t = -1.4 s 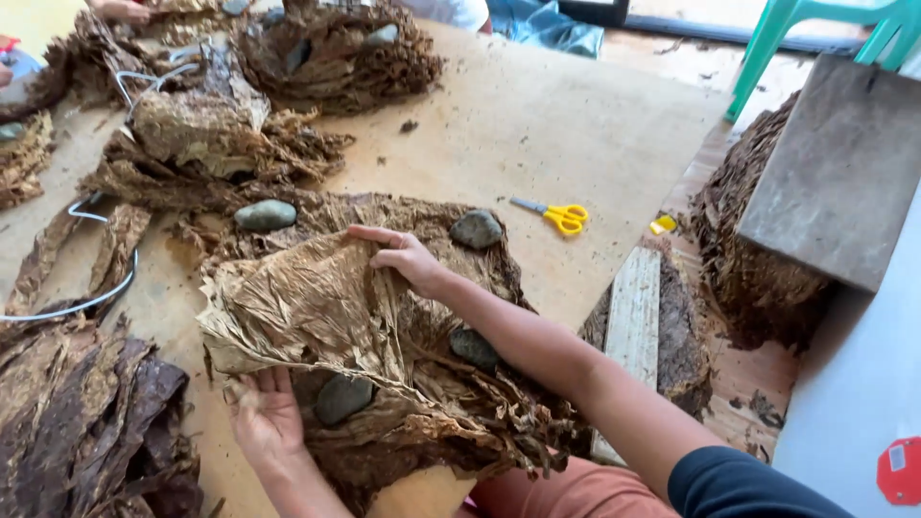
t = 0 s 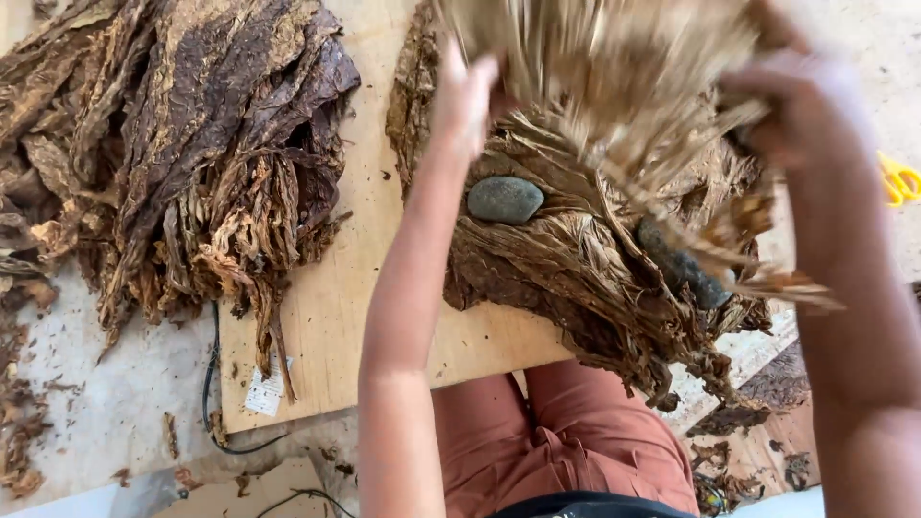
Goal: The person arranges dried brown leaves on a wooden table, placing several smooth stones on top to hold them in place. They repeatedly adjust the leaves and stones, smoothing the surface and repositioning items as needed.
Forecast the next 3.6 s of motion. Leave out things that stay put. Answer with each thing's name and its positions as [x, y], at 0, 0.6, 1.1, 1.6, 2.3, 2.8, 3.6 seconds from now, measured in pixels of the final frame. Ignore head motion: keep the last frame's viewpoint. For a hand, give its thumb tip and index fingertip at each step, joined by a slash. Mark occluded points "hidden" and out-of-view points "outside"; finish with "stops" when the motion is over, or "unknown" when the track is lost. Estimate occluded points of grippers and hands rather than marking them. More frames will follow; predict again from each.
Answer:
large light-brown dried leaf: [612, 72] [678, 35] outside [591, 125] [616, 98] [610, 115] [642, 122]
left hand: [494, 53]/[456, 17] outside outside [497, 104]/[477, 73] [524, 102]/[515, 63] [635, 83]/[591, 48] [655, 114]/[611, 60]
right hand: [733, 74]/[745, 54] outside outside [677, 155]/[690, 104] [700, 132]/[724, 89] [641, 68]/[672, 74] [742, 62]/[760, 80]

